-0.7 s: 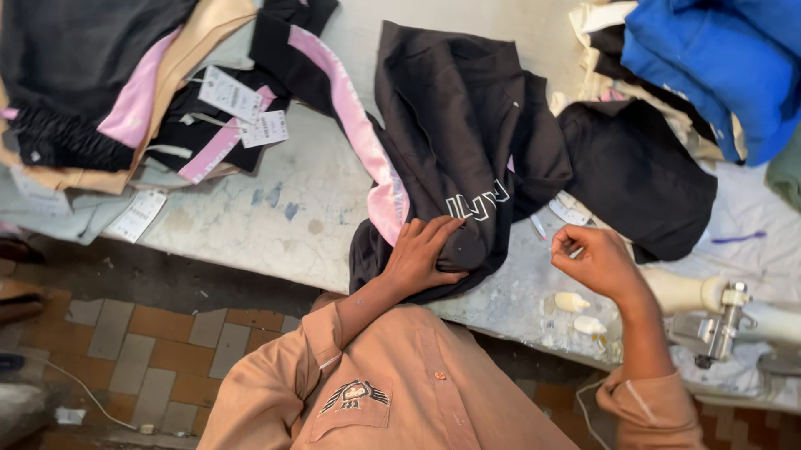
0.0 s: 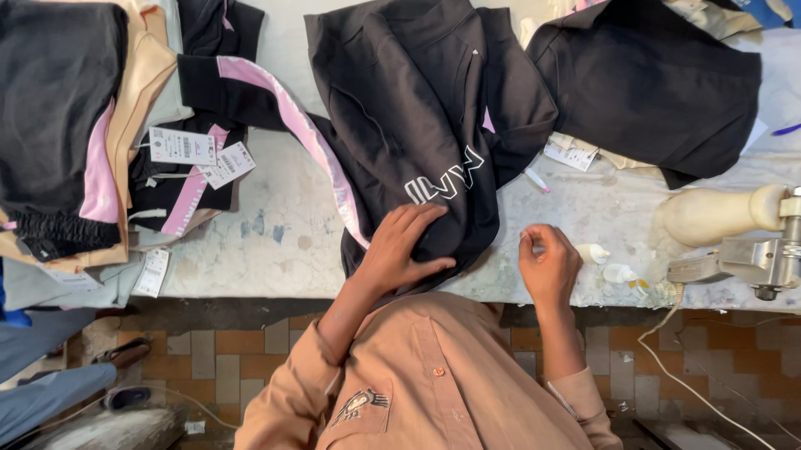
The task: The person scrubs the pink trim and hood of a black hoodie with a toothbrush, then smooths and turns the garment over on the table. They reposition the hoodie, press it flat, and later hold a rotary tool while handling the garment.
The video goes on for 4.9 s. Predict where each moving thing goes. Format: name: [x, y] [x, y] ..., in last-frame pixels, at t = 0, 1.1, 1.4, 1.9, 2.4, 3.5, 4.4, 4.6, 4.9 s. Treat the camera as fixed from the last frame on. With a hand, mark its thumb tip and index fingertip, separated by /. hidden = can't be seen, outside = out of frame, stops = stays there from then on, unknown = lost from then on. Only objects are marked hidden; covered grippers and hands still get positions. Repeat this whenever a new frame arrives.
black hoodie with pink trim: [419, 138] [425, 146] [426, 131] [435, 128] [423, 110] stops
metal spray gun with cream bottle: [745, 244] [745, 244] [745, 244] [745, 244] [757, 243] [537, 338] [548, 342] stops
left hand: [451, 265]/[439, 210] [458, 237]/[440, 212] [455, 221]/[438, 194] [454, 213]/[436, 184] [451, 190]/[442, 158] stops
right hand: [527, 235]/[525, 229] [464, 252]/[466, 241] [545, 264]/[549, 257] [702, 264]/[743, 261] [706, 232]/[753, 228] [508, 355]/[529, 316] [518, 352]/[536, 325] [519, 359]/[536, 329] [520, 353]/[534, 331]

